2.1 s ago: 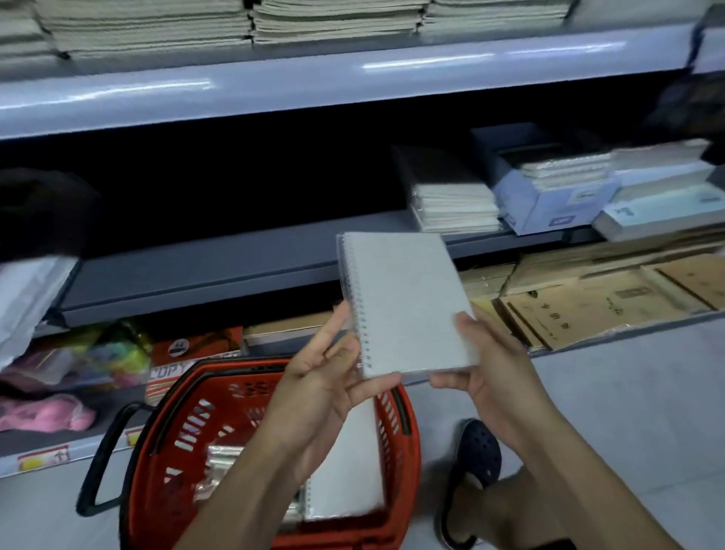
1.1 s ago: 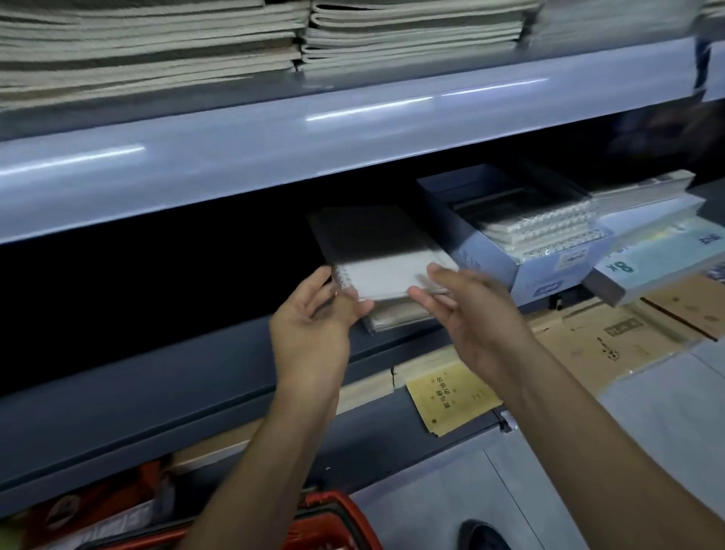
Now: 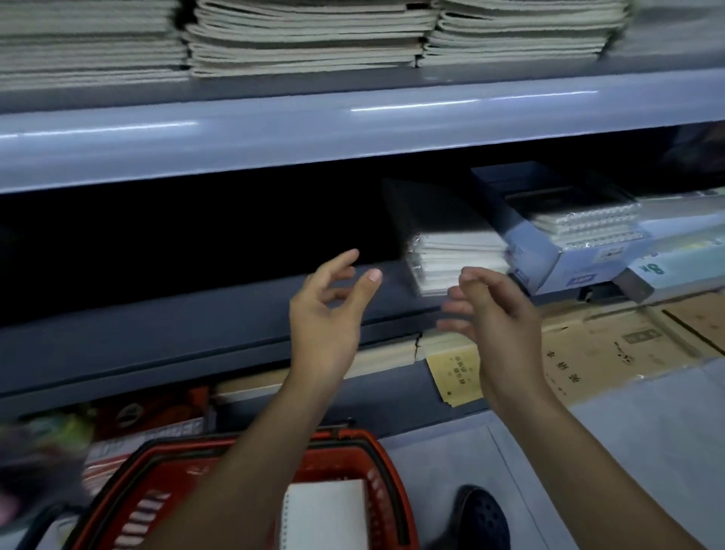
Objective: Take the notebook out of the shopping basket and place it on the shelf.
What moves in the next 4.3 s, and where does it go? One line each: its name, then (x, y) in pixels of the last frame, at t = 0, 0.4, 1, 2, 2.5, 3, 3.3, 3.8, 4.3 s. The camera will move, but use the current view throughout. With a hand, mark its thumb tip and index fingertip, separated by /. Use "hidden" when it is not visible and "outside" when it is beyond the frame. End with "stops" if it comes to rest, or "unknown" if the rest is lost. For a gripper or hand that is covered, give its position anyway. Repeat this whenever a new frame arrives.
white spiral notebook: (325, 518) (325, 518) (346, 526) (397, 391) (456, 382) (445, 245) (434, 234) (442, 216) (445, 213)
left hand: (374, 270)/(360, 250) (272, 481)/(263, 466) outside outside/(339, 471) (450, 471)/(447, 391) (432, 265)/(423, 236) (413, 257)/(391, 237) (424, 243)/(415, 229) (409, 258)/(391, 235)
right hand: (465, 278)/(456, 276) (365, 470)/(363, 467) outside (479, 483)/(456, 423) (553, 427)/(533, 376) (513, 254)/(492, 246) (492, 263)/(496, 261) (485, 242)/(509, 240) (493, 249)/(509, 248)

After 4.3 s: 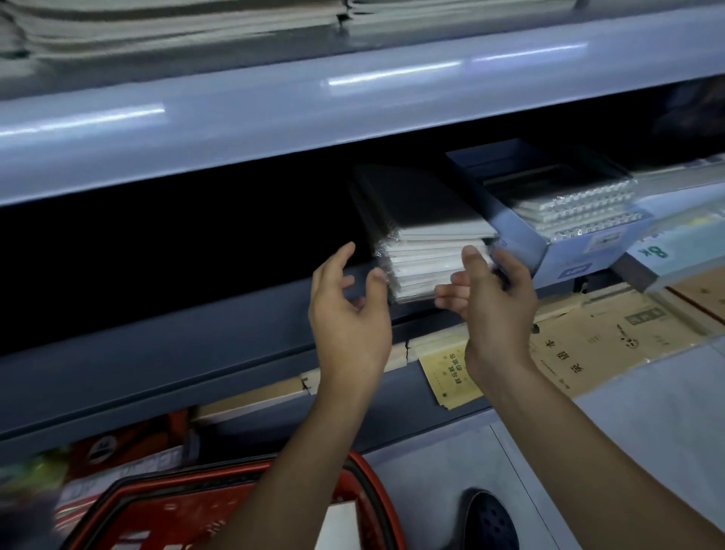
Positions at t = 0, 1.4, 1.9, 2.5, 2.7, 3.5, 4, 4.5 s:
white spiral notebook: (338, 528) outside (320, 507) (389, 427) (413, 419) (417, 215) (422, 199) (428, 201)
left hand: (373, 265)/(351, 239) outside outside outside outside/(316, 496) (388, 227)/(359, 217) (423, 233)/(412, 227) (430, 278)/(391, 242)
right hand: (471, 246)/(490, 243) outside outside outside/(433, 520) (513, 516)/(478, 477) (479, 229)/(470, 233) (479, 221)/(480, 231) (464, 280)/(500, 257)

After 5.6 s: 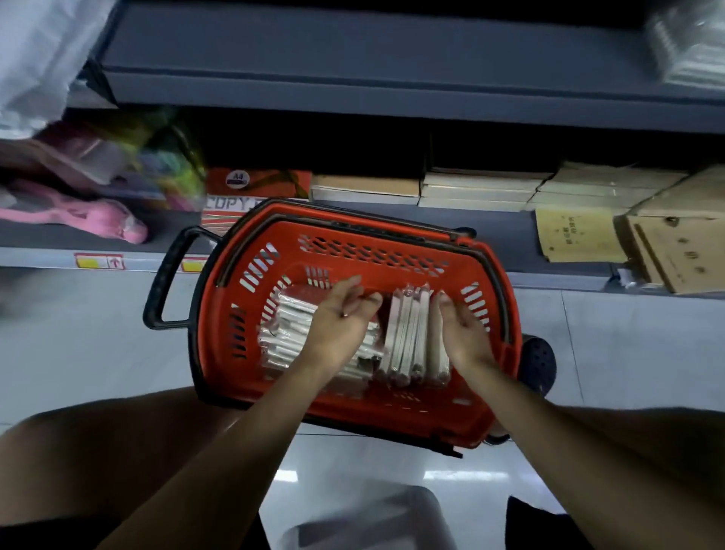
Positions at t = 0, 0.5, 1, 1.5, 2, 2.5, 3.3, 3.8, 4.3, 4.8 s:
plastic-wrapped spiral notebook with label: (439, 338) (439, 339) (443, 332) (506, 266) (530, 214) (528, 79) (510, 21) (518, 8) stops
left hand: (380, 297)/(367, 276) (378, 300)/(378, 278) (413, 331)/(417, 305) (465, 331)/(444, 305) (484, 303)/(457, 196) (483, 95)/(477, 29) (500, 57)/outside (497, 37)/outside (425, 227)/(391, 201) (414, 323)/(401, 313)
right hand: (445, 292)/(442, 297) (435, 314)/(436, 319) (446, 329)/(450, 334) (570, 288)/(564, 279) (699, 293)/(627, 257) (643, 113)/(618, 111) (552, 59)/(562, 67) (591, 31)/(616, 30) (469, 240)/(489, 251) (426, 292)/(435, 303)

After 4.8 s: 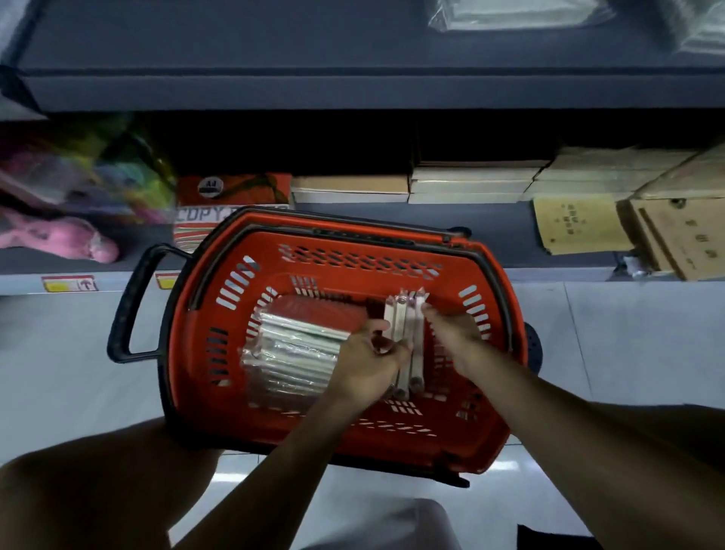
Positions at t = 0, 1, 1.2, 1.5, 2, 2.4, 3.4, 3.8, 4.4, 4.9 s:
plastic-wrapped spiral notebook with colored tabs: (418, 342) (459, 341) (479, 314) (521, 210) (502, 151) (512, 119) outside outside outside outside
left hand: (408, 339)/(394, 326) (391, 362)/(382, 350) (418, 356)/(410, 347) (467, 309)/(497, 248) (451, 300)/(417, 174) (452, 196)/(425, 125) outside outside (430, 99)/(394, 55) (349, 278)/(344, 257)
right hand: (420, 301)/(431, 310) (496, 317)/(498, 337) (575, 329)/(575, 335) (713, 341)/(711, 329) outside (669, 210)/(691, 114) outside outside (545, 175)/(534, 182) (395, 334)/(409, 339)

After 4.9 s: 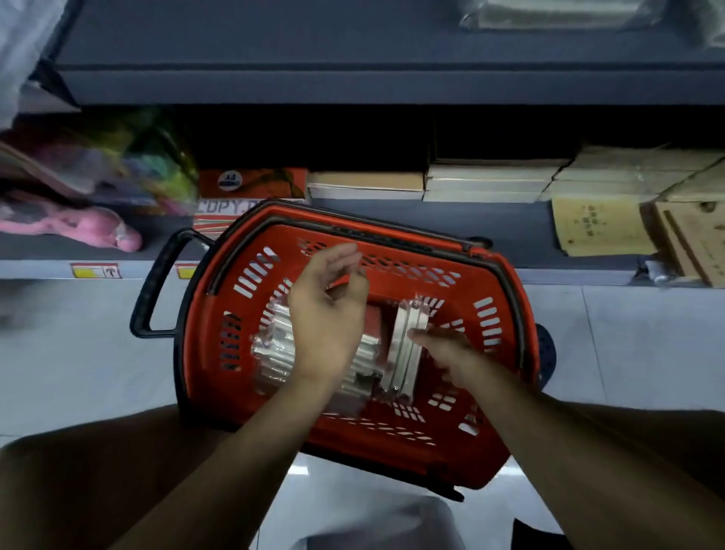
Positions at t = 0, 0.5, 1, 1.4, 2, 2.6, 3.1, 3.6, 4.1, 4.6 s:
plastic-wrapped spiral notebook with label: (417, 354) (440, 364) (450, 332) (483, 257) (525, 135) (549, 98) outside outside outside outside
left hand: (360, 270)/(356, 250) (387, 316)/(390, 293) (392, 336)/(394, 321) (420, 324)/(415, 318) (463, 293)/(449, 166) (505, 176)/(484, 88) outside outside outside outside
right hand: (404, 329)/(419, 335) (436, 336)/(437, 350) (457, 300)/(463, 311) (581, 305)/(575, 276) outside outside/(719, 144) outside (645, 15)/outside outside outside/(702, 11)

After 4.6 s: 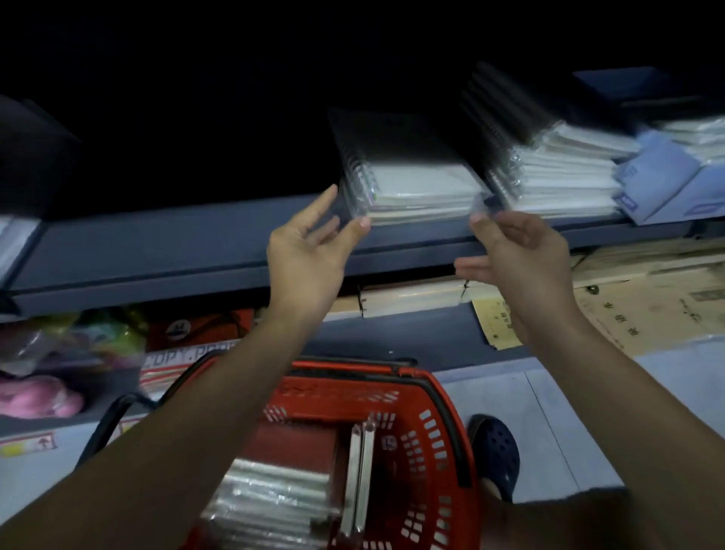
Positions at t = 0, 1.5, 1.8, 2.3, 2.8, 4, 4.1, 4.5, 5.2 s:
plastic-wrapped spiral notebook marked 10: (365, 476) (381, 483) (397, 456) (445, 354) (422, 350) (402, 176) (404, 177) (413, 151) (426, 144)
left hand: (367, 225)/(335, 188) (335, 496)/(339, 473) (361, 491)/(359, 479) (360, 504)/(369, 456) (357, 526)/(379, 436) (359, 210)/(337, 182) (362, 209)/(340, 178) (377, 181)/(358, 157) (403, 189)/(368, 167)
right hand: (472, 213)/(489, 215) (356, 439)/(362, 456) (380, 409)/(386, 422) (532, 437)/(508, 412) (554, 473)/(502, 431) (467, 194)/(459, 195) (470, 203)/(482, 196) (457, 184)/(483, 171) (483, 210)/(500, 196)

